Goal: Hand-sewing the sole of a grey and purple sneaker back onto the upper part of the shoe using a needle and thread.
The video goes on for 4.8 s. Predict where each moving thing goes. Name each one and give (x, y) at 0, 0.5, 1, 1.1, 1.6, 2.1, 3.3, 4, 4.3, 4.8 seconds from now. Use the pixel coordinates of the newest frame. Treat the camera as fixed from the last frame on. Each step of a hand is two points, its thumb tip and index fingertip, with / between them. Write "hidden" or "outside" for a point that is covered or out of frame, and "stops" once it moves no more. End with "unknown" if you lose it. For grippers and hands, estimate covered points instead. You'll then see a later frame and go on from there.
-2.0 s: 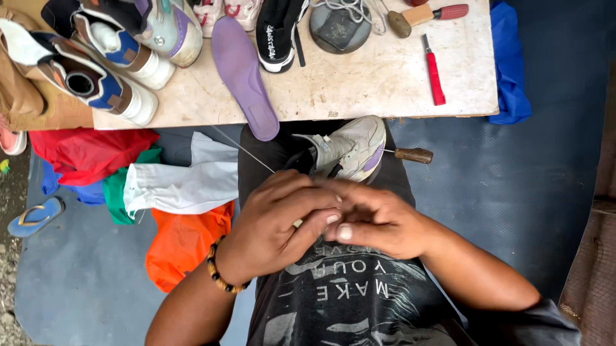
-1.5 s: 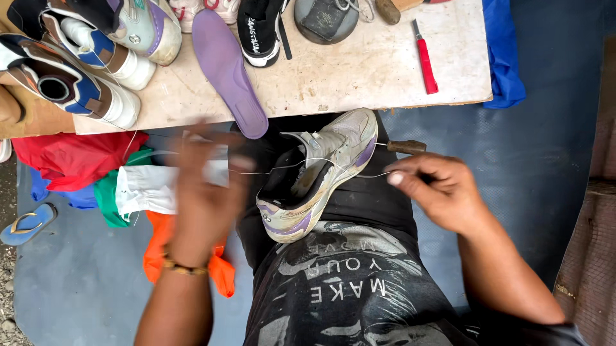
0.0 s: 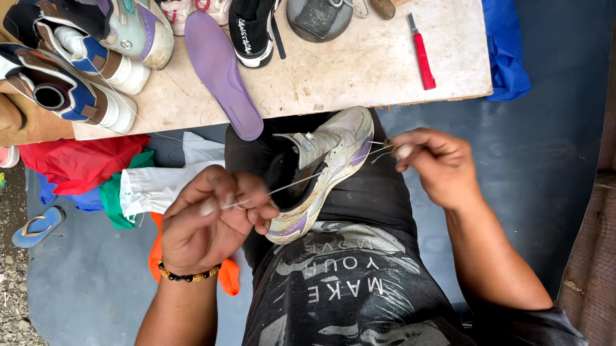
grey and purple sneaker: (321, 173) (321, 173) (327, 163) (329, 156) (318, 163) (318, 163) (326, 168) (329, 167) (330, 166) (325, 170)
white thread: (303, 180) (311, 167) (317, 162) (319, 160) (327, 153) (284, 165) (232, 187) (371, 137) (450, 121) (195, 141)
wooden-handled awl: (387, 144) (389, 145) (379, 140) (381, 134) (375, 131) (399, 136) (378, 139) (391, 149) (539, 131) (399, 150)
left hand: (217, 204)/(225, 208) (301, 179)/(300, 189) (325, 146)/(323, 151) (312, 154)/(313, 147) (285, 156)/(290, 148) (264, 164)/(279, 148) (326, 150)/(325, 154) (337, 152)/(339, 155) (336, 152)/(339, 154) (333, 162)/(337, 165)
right hand: (400, 150)/(396, 140) (383, 157)/(384, 135) (374, 140)/(378, 135) (379, 128)/(378, 117) (371, 149)/(369, 144) (380, 135)/(379, 111) (368, 141)/(380, 140) (389, 127)/(385, 148) (580, 99)/(554, 118) (387, 149)/(382, 131)

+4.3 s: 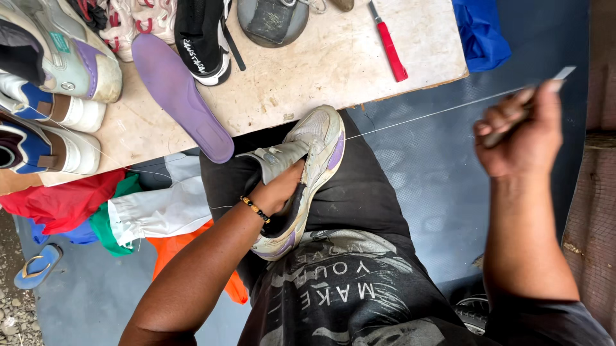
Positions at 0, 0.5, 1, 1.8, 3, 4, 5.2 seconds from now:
white thread: (424, 116) (164, 173) (164, 173) (164, 173) (164, 173) (222, 189) (358, 145)
wooden-handled awl: (515, 120) (373, 158) (367, 155) (352, 149) (342, 147) hidden (387, 159)
left hand: (311, 163)/(316, 163) (312, 171)/(317, 172) (310, 174)/(314, 177) (312, 176)/(314, 180) (322, 163)/(324, 165) (301, 163)/(307, 161) (305, 173)/(315, 163)
right hand: (553, 82)/(528, 104) (360, 159)/(353, 140) (366, 158)/(353, 145) (356, 151)/(343, 144) (340, 154)/(343, 146) (339, 149)/(346, 149) (386, 131)/(374, 151)

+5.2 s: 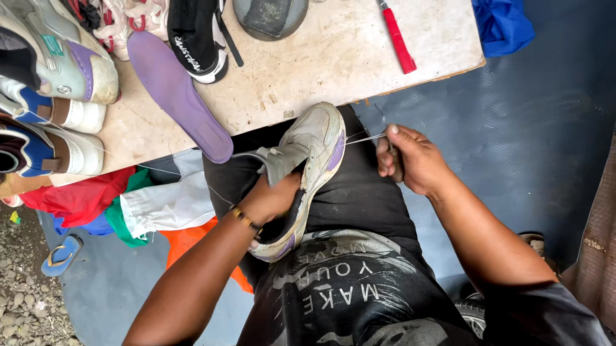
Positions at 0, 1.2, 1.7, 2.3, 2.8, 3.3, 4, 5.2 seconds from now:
white thread: (364, 139) (406, 128) (218, 192) (224, 187) (356, 142) (366, 140) (355, 132) (355, 131)
wooden-handled awl: (394, 156) (527, 140) (364, 140) (366, 135) (372, 140) (428, 147) (427, 50) (393, 158)
red utility knife: (397, 37) (397, 37) (397, 37) (397, 37) (397, 37) (397, 37) (400, 39) (372, 148)
left hand: (307, 171)/(318, 161) (262, 199)/(249, 212) (305, 202)/(294, 170) (315, 196)/(300, 169) (285, 211)/(266, 227) (221, 191)/(217, 194) (321, 134)/(328, 137) (346, 123)/(340, 129)
right hand: (392, 126)/(380, 147) (535, 142)/(512, 157) (356, 146)/(352, 124) (346, 149)/(359, 129) (340, 156)/(379, 151) (408, 133)/(407, 139) (405, 53)/(406, 54) (375, 156)/(373, 141)

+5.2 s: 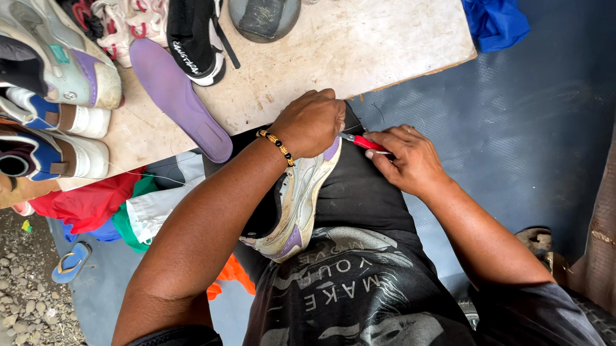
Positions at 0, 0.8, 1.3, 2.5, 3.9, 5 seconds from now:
white thread: (350, 129) (270, 186) (353, 141) (369, 185) (226, 206) (226, 206)
wooden-handled awl: (387, 153) (384, 31) (376, 145) (363, 153) (343, 141) (341, 145)
red utility knife: (366, 143) (379, 19) (391, 29) stops
left hand: (340, 121)/(334, 126) (236, 212)/(247, 201) (294, 170)/(288, 157) (315, 169)/(313, 159) (319, 176)/(325, 180) (313, 179)/(316, 183)
right hand: (369, 151)/(366, 137) (386, 36)/(390, 23) (356, 154)/(350, 144) (369, 156)/(355, 145) (353, 144)/(342, 141) (347, 146)/(348, 150)

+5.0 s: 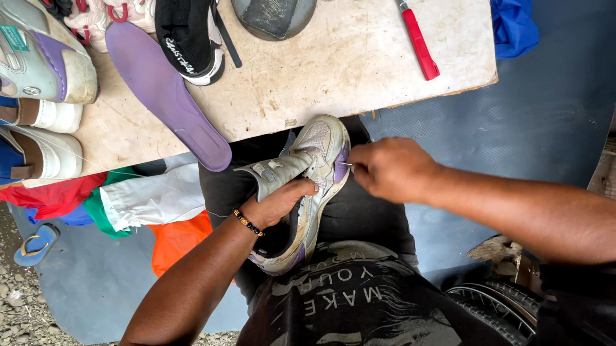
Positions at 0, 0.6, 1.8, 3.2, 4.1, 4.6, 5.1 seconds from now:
grey and purple sneaker: (306, 192) (304, 197) (302, 202) (297, 206) (300, 199) (303, 196) (308, 193)
wooden-handled awl: (350, 165) (354, 163) (346, 164) (345, 161) (344, 162) (351, 161) (359, 178)
left hand: (312, 188)/(314, 191) (310, 183)/(316, 174) (295, 189)/(305, 174) (281, 211)/(294, 194) (293, 196)/(308, 176) (306, 183)/(318, 157) (300, 183)/(314, 160)
right hand: (358, 168)/(357, 171) (356, 165)/(357, 162) (346, 165)/(351, 159) (347, 167)/(350, 158) (346, 166)/(349, 157) (347, 168)/(357, 161) (357, 171)/(361, 183)

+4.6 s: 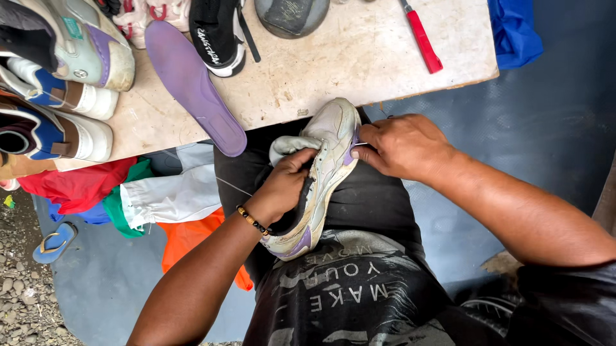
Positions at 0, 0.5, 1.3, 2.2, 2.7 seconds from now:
white thread: (234, 186) (241, 187) (261, 185) (273, 184) (234, 181)
wooden-handled awl: (361, 144) (368, 160) (373, 148) (461, 161) (385, 142)
left hand: (318, 167)/(330, 143) (313, 168)/(326, 148) (235, 197)/(239, 175) (252, 203)/(250, 210) (285, 200)/(294, 185)
right hand: (357, 150)/(367, 145) (367, 152)/(370, 166) (367, 152)/(368, 144) (466, 161)/(452, 150) (376, 152)/(377, 129)

